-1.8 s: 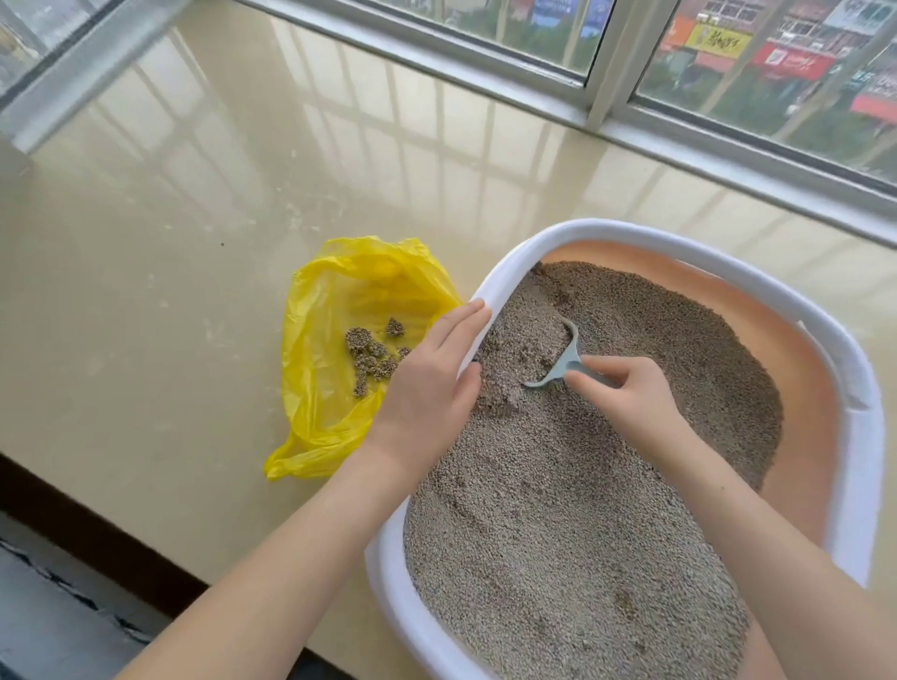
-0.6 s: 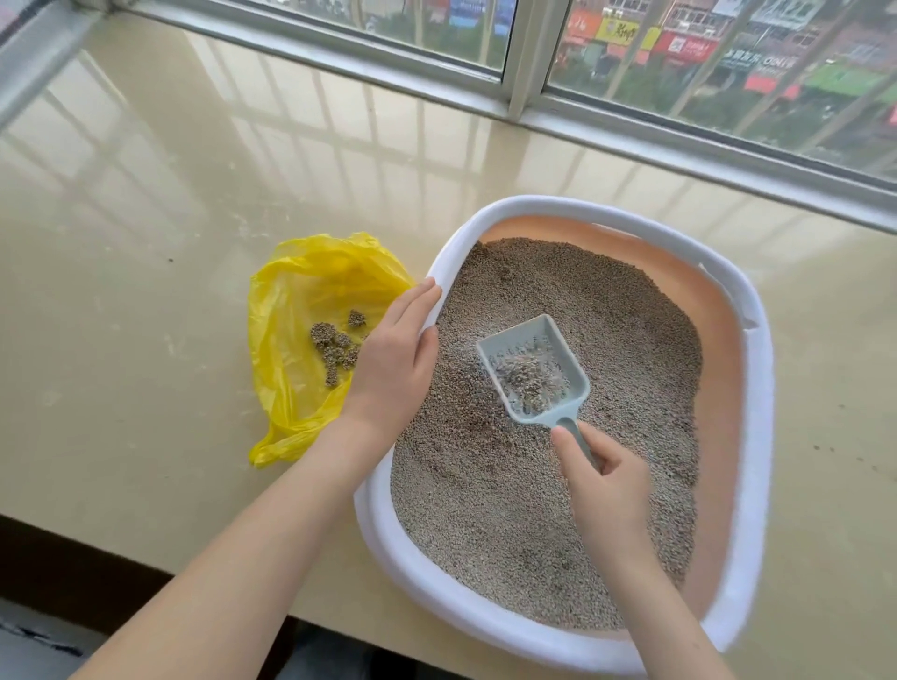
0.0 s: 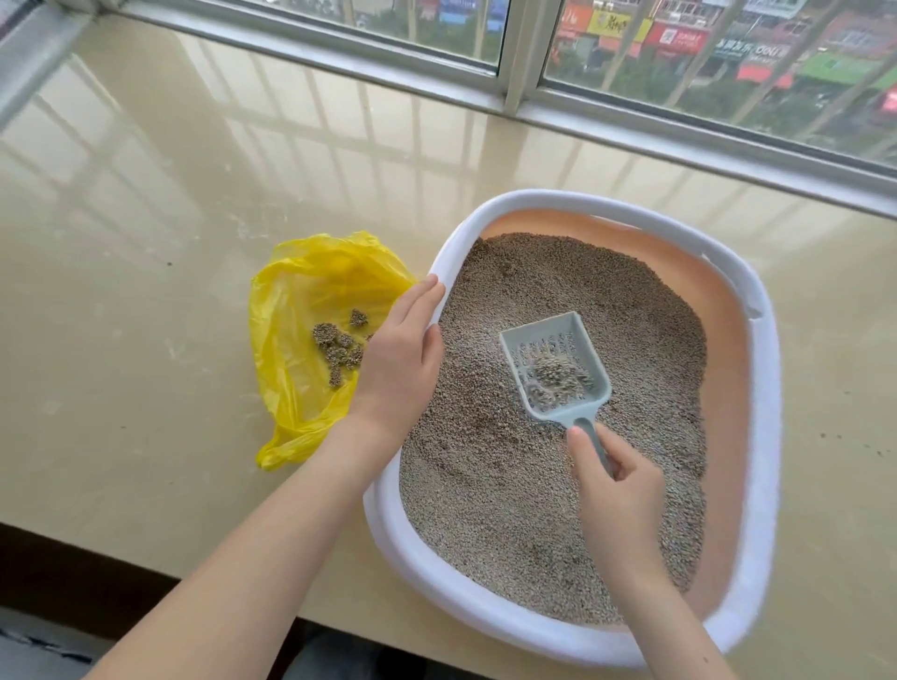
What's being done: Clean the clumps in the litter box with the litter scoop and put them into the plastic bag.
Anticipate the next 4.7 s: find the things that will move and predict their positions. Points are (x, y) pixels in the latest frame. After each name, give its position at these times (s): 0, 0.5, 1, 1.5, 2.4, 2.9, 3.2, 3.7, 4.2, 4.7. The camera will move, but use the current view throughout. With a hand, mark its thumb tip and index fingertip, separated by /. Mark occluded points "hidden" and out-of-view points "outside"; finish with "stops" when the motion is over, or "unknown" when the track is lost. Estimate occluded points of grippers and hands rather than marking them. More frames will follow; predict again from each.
light blue litter scoop: (561, 376) (556, 356) (401, 295) (350, 311) (601, 320) (568, 266) (526, 287) (518, 285) (533, 336) (532, 372)
large gray litter clump: (556, 376) (557, 353) (407, 287) hidden hidden hidden hidden hidden hidden hidden
small gray litter clump: hidden hidden hidden hidden hidden hidden hidden hidden (517, 324) (536, 360)
left hand: (430, 323)/(438, 286) (443, 365)/(457, 305) (282, 337)/(228, 306) (276, 371)/(266, 350) (431, 310)/(443, 278) (452, 323)/(459, 276) (444, 324)/(458, 271) (441, 320)/(457, 270) (433, 333)/(445, 283) (384, 349)/(385, 311)
right hand: (567, 428)/(556, 429) (566, 407)/(553, 416) (428, 352)/(423, 375) (409, 380)/(395, 349) (619, 345)/(614, 342) (586, 270)/(579, 267) (533, 297)/(531, 295) (543, 315)/(540, 306) (544, 376)/(544, 366) (546, 416)/(547, 403)

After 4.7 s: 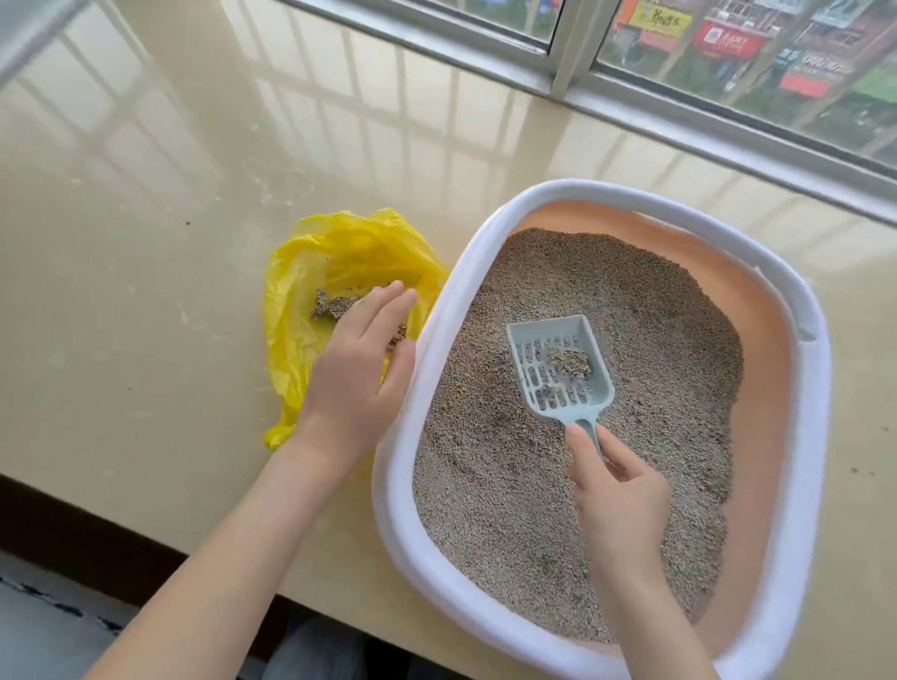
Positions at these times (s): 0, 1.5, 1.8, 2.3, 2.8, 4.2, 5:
light blue litter scoop: (563, 376) (445, 258) (543, 390) (552, 398) (539, 351) (534, 372) (541, 390)
yellow plastic bag: (343, 311) (353, 328) stops
left hand: (409, 335)/(412, 294) (292, 356)/(273, 326) (304, 354)/(283, 325) (326, 361)/(305, 342) (327, 360)/(304, 343) (321, 360)/(311, 352) (320, 359)/(310, 350)
right hand: (574, 424)/(576, 410) (473, 326)/(457, 305) (558, 440)/(547, 457) (583, 435)/(572, 471) (568, 388)/(558, 431) (552, 408)/(543, 455) (571, 436)/(564, 484)

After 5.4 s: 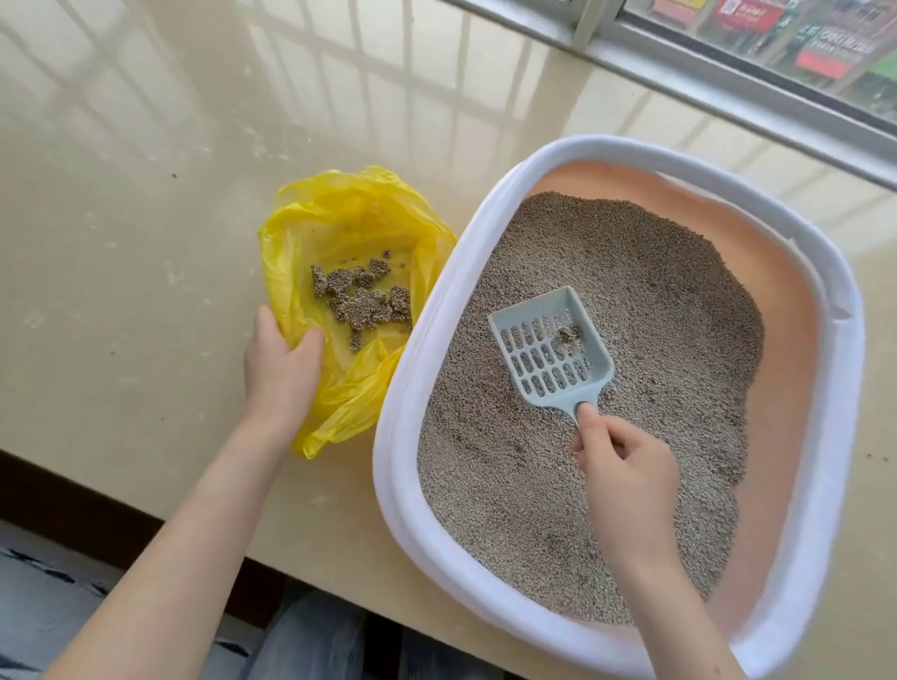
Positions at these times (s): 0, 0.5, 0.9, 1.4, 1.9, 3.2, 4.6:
light blue litter scoop: (555, 356) (445, 254) (391, 255) (490, 232) (626, 445) (606, 481) (569, 382)
yellow plastic bag: (355, 301) (348, 302) (344, 300) (352, 301) (360, 294) (352, 282) (352, 282)
left hand: (314, 327)/(302, 322) (293, 328)/(281, 310) (296, 316)/(287, 297) (296, 325)/(288, 305) (337, 320)/(324, 312) (377, 298)/(362, 258) (434, 342)/(446, 304)
right hand: (583, 404)/(572, 455) (477, 326)/(494, 378) (431, 305)/(448, 324) (502, 316)/(504, 370) (658, 464)/(659, 475) (638, 475)/(668, 518) (607, 424)/(594, 427)

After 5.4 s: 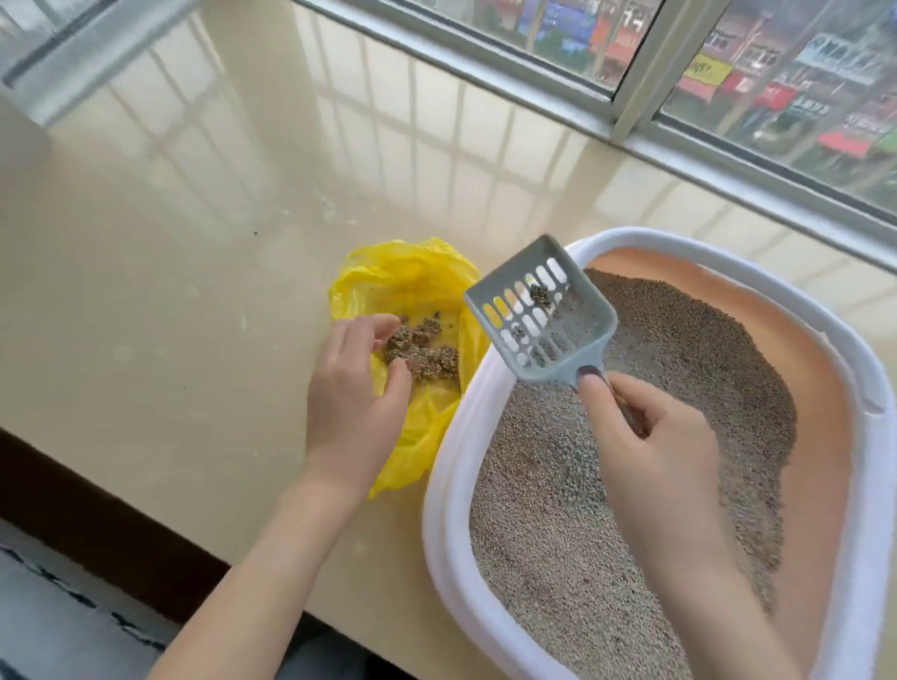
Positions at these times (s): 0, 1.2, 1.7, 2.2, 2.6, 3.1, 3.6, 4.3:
light blue litter scoop: (547, 318) (619, 483) (527, 502) (688, 494) (636, 414) (803, 492) (675, 382) (738, 452)
left hand: (395, 359)/(394, 323) (504, 401)/(496, 384) (502, 397)/(492, 392) (502, 395)/(494, 389) (494, 391)/(496, 389) (462, 354)/(453, 332) (384, 369)/(339, 334) (395, 369)/(362, 314)
right hand: (585, 379)/(572, 416) (665, 518)/(662, 551) (558, 505)/(550, 522) (733, 497)/(747, 537) (663, 432)/(702, 475) (875, 508)/outside (708, 389)/(716, 425) (786, 456)/(813, 482)

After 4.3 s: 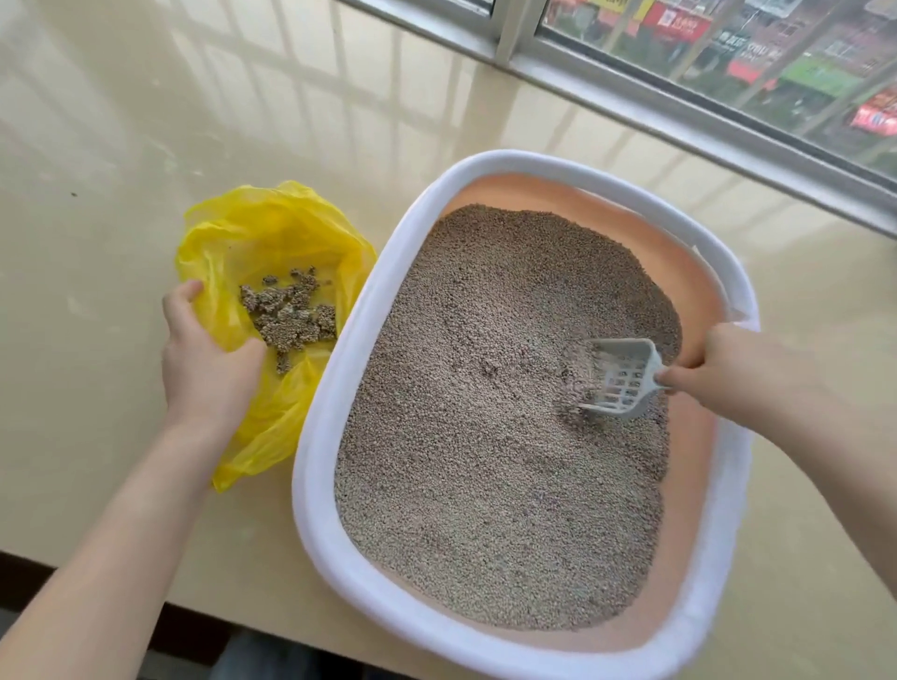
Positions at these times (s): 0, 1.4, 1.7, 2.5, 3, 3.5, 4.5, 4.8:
light blue litter scoop: (622, 377) (513, 359) (513, 374) (512, 427) (449, 377) (484, 396) (281, 276) (285, 266)
left hand: (250, 336)/(198, 276) (368, 348)/(366, 298) (366, 349)/(365, 299) (365, 348)/(363, 297) (365, 349)/(362, 299) (364, 346)/(363, 297) (218, 341)/(183, 315) (200, 329)/(170, 311)
right hand: (663, 374)/(687, 396) (555, 385)/(541, 403) (552, 414)/(536, 434) (556, 453)/(545, 459) (486, 405)/(475, 434) (519, 436)/(505, 448) (331, 317)/(337, 339) (355, 341)/(349, 327)

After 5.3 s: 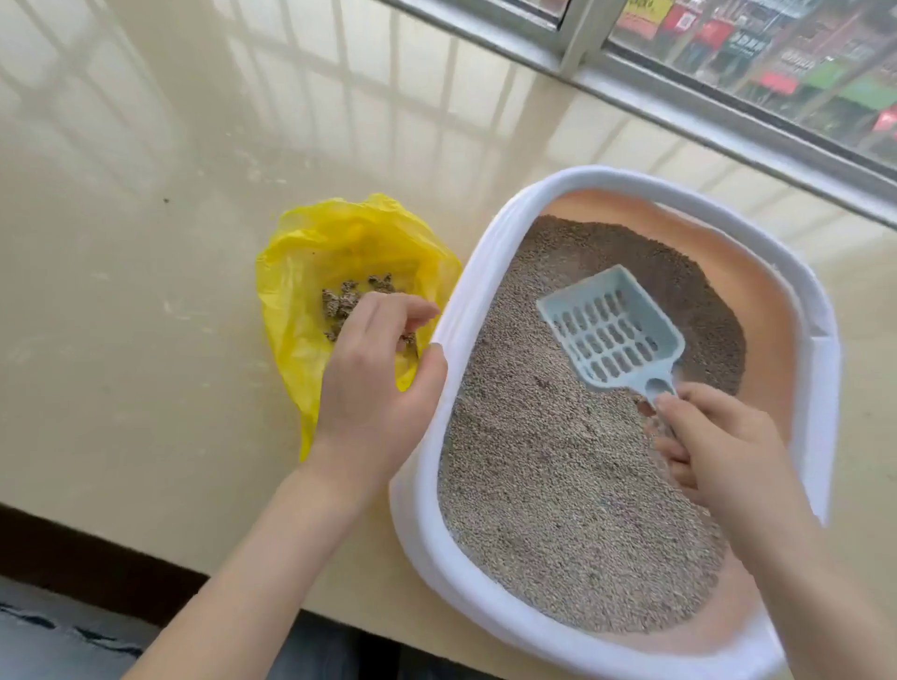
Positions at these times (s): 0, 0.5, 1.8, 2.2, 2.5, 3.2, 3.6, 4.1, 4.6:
light blue litter scoop: (617, 336) (615, 430) (598, 412) (607, 405) (601, 360) (393, 277) (491, 229) (588, 222) (590, 304)
yellow plastic bag: (353, 311) (353, 311) (353, 311) (353, 311) (353, 311) (361, 328) stops
left hand: (426, 345)/(430, 313) (468, 356)/(467, 319) (458, 358)/(467, 321) (457, 360)/(467, 322) (457, 360)/(465, 318) (293, 349)/(256, 308) (300, 335)/(271, 291) (471, 347)/(477, 299) (467, 348)/(479, 300)
right hand: (651, 393)/(641, 419) (647, 441)/(659, 475) (635, 453)/(627, 462) (646, 452)/(637, 463) (647, 416)/(628, 428) (473, 357)/(463, 335) (532, 304)/(522, 342) (654, 250)/(629, 240) (642, 285)/(676, 297)

